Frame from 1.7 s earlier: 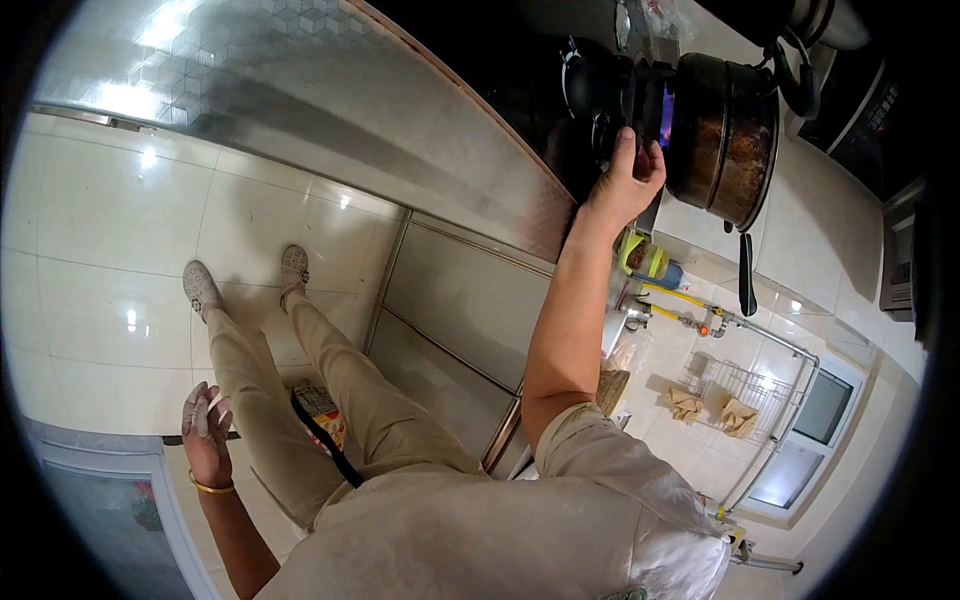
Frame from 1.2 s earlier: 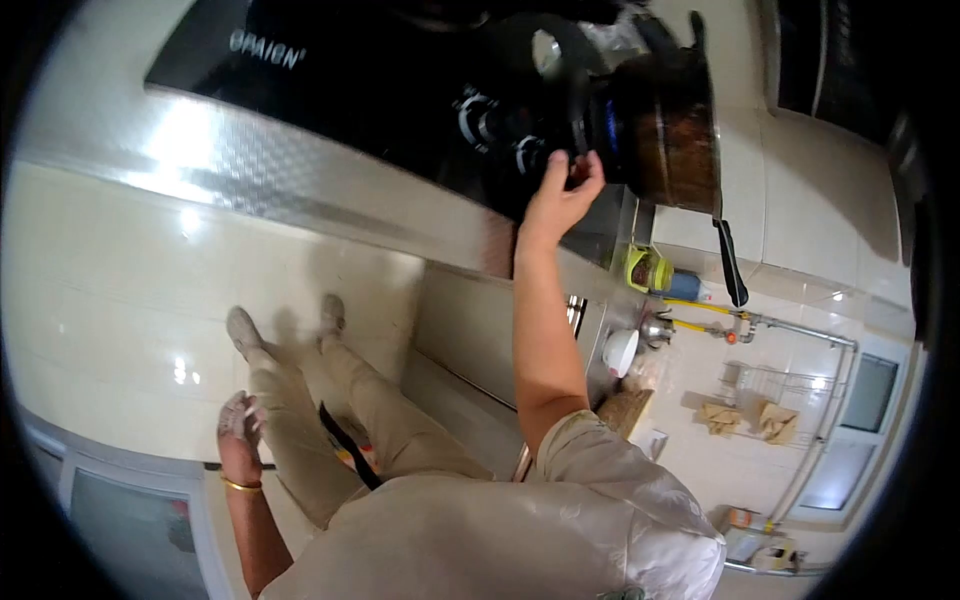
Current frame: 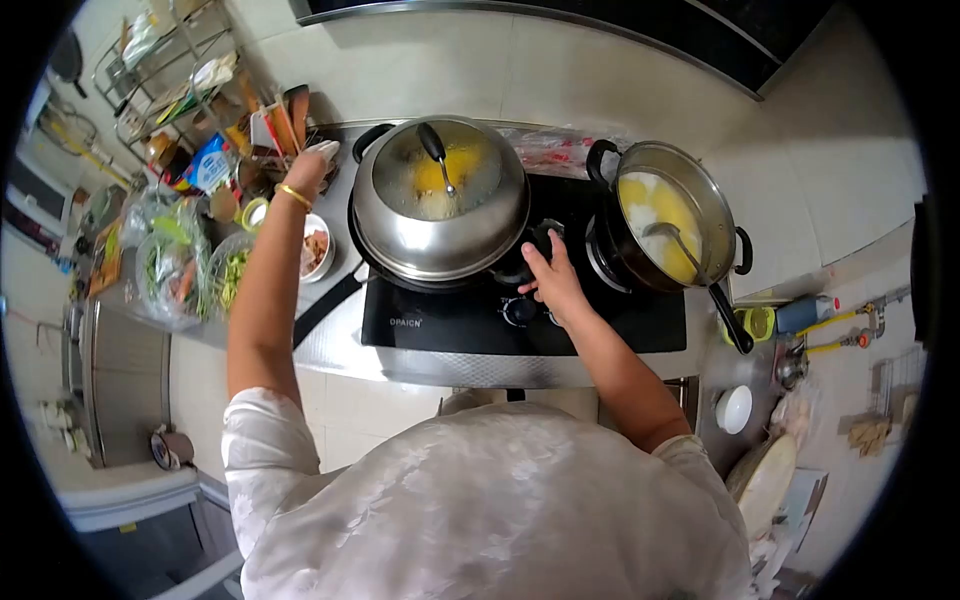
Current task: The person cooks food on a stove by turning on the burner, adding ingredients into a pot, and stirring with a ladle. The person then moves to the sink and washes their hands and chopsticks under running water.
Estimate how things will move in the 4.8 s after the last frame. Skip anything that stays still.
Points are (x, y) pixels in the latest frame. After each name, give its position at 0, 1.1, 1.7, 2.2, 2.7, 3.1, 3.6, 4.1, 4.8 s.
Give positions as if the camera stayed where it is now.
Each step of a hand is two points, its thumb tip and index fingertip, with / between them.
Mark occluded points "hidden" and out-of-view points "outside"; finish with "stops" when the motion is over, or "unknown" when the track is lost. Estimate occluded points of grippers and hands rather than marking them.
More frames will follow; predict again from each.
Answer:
steel steamer with domed lid: (439, 198) (699, 168) (683, 166) (693, 171) (693, 167) (701, 172) (696, 171) stops
left hand: (334, 147)/(342, 144) (612, 86)/(617, 97) (588, 102)/(586, 105) (602, 104)/(600, 109) (602, 102)/(602, 104) (616, 106)/(614, 111) (563, 121)/(556, 124) (304, 450)/(333, 413) (193, 542)/(195, 522)
right hand: (525, 247)/(549, 236) (771, 198)/(777, 181) (772, 306)/(775, 281) (706, 323)/(716, 300) (709, 319)/(718, 300) (707, 317)/(720, 296) (690, 360)/(704, 335) (539, 413)/(533, 389) (139, 453)/(128, 437)

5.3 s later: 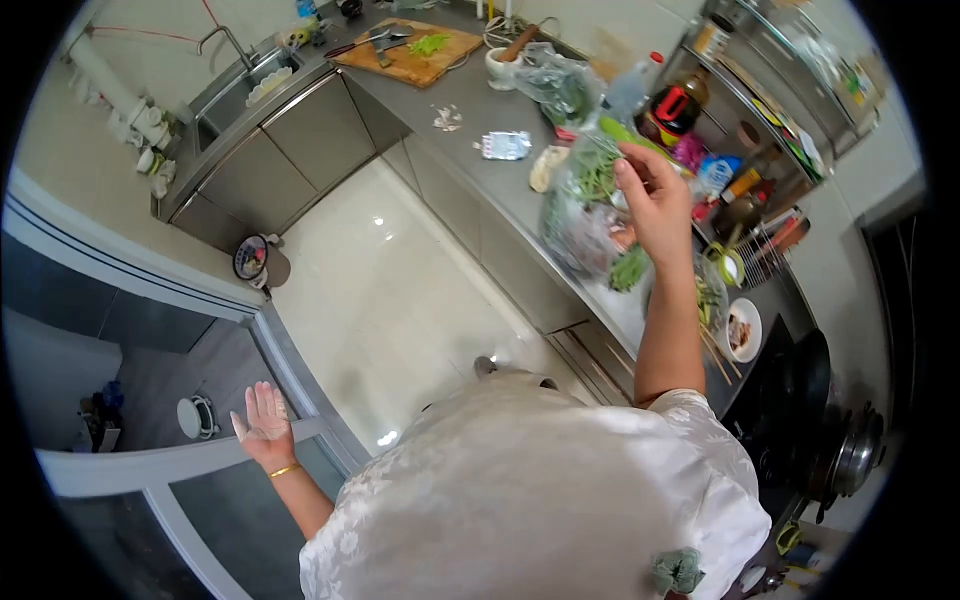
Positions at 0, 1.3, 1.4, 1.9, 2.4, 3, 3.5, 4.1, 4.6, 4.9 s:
garlic peel scraps: (447, 117) (428, 98) (426, 99) hidden hidden hidden hidden hidden hidden hidden
metal sink strainer basket: hidden hidden (248, 137) (248, 137) (248, 137) (248, 137) (248, 137) (246, 137) (227, 130) (188, 134)
left hand: (231, 411)/(248, 387) (244, 112)/(257, 116) (245, 111)/(256, 115) (196, 150)/(207, 154) (181, 235)/(193, 236) (178, 199)/(180, 200) (181, 163)/(179, 162) stops
right hand: (619, 166)/(620, 151) (428, 94)/(431, 96) (427, 94)/(429, 99) (356, 97)/(357, 108) (226, 217)/(227, 220) (216, 214)/(219, 220) (205, 132)/(207, 132) (247, 130)/(248, 130) (227, 130)/(227, 128) (190, 131)/(188, 127)

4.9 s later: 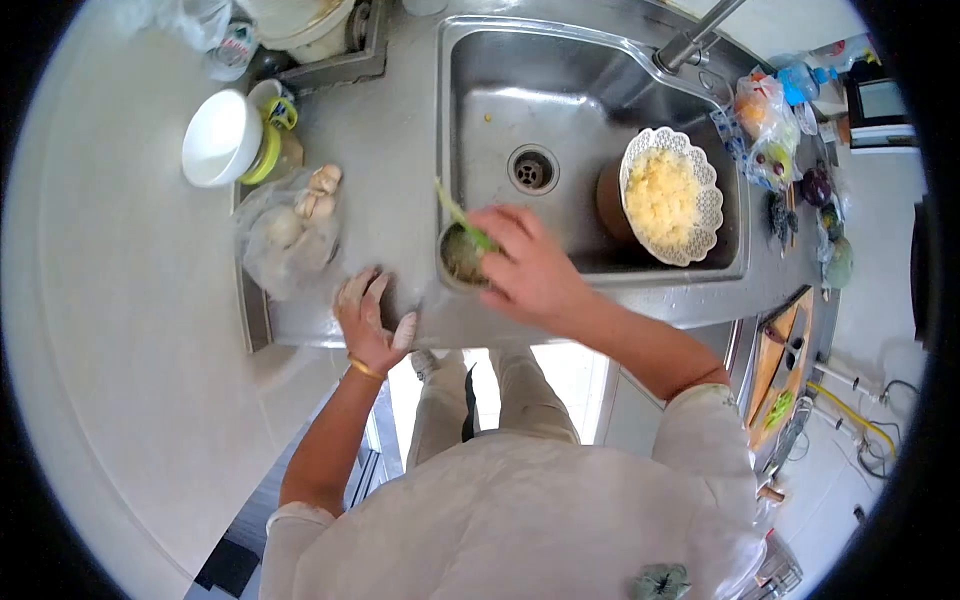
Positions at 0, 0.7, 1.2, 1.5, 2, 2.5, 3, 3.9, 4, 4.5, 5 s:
metal sink strainer basket: (466, 253) (378, 350) hidden hidden hidden (441, 385) (551, 194) (544, 169) stops
left hand: (412, 313)/(383, 278) (391, 348)/(372, 333) (391, 368)/(386, 359) (393, 388)/(388, 376) (400, 388)/(384, 375) (461, 408)/(423, 351) (562, 216)/(547, 168) (521, 97)/(532, 101) (526, 90)/(540, 89) (545, 78)/(550, 71) (572, 64)/(590, 75)
right hand: (496, 289)/(497, 265) (372, 347)/(381, 333) (407, 343)/(418, 325) (427, 303)/(432, 283) (417, 335)/(418, 310) (451, 415)/(443, 371) (659, 243)/(663, 211) (706, 38)/(701, 56) (706, 38)/(702, 58) (607, 63)/(590, 52) (594, 77)/(579, 85)

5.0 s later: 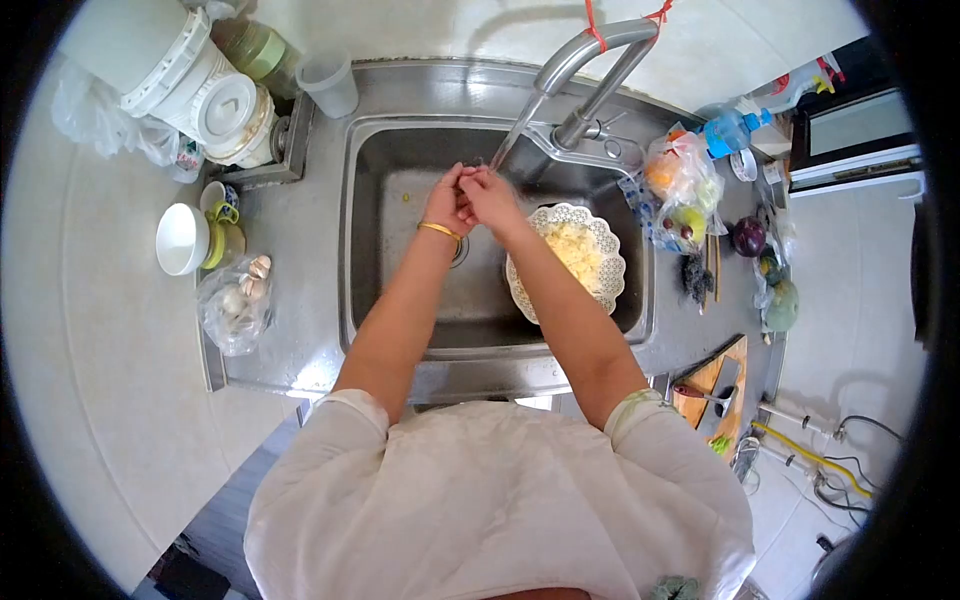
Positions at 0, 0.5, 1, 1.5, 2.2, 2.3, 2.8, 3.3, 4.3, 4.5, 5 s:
pair of wooden chopsticks: (711, 274) (711, 274) (711, 274) (711, 274) (711, 274) (711, 274) (711, 274) (718, 260) (482, 198) (468, 177) (473, 192)
left hand: (451, 164)/(465, 174) (500, 151)/(501, 147) (479, 160)/(481, 149) (504, 146)/(496, 150) (506, 132)/(502, 128) (499, 136)/(491, 130) (456, 186)/(447, 180) (499, 213)/(490, 206) (486, 175)/(493, 173) (467, 154)/(475, 149) (473, 163)/(485, 162)
right hand: (462, 180)/(456, 184) (498, 152)/(485, 150) (482, 150)/(468, 154) (517, 137)/(521, 142) (582, 113)/(639, 116) (582, 114)/(636, 115) (667, 237)/(678, 226) (715, 282)/(721, 274) (523, 216)/(516, 230) (608, 120)/(609, 131) (612, 105)/(619, 114)

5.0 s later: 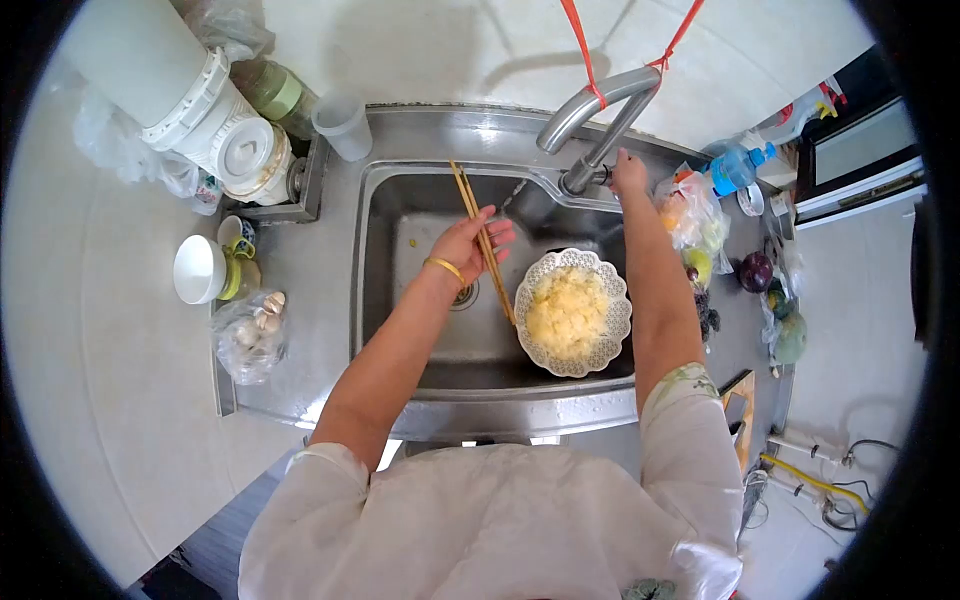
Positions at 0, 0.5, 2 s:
pair of wooden chopsticks: (482, 240) (460, 254) (472, 264)
left hand: (482, 213)/(493, 211) (469, 236)/(471, 240) (485, 229)/(486, 242)
right hand: (619, 149)/(626, 158) (476, 189)/(467, 194) (484, 200)/(476, 192)

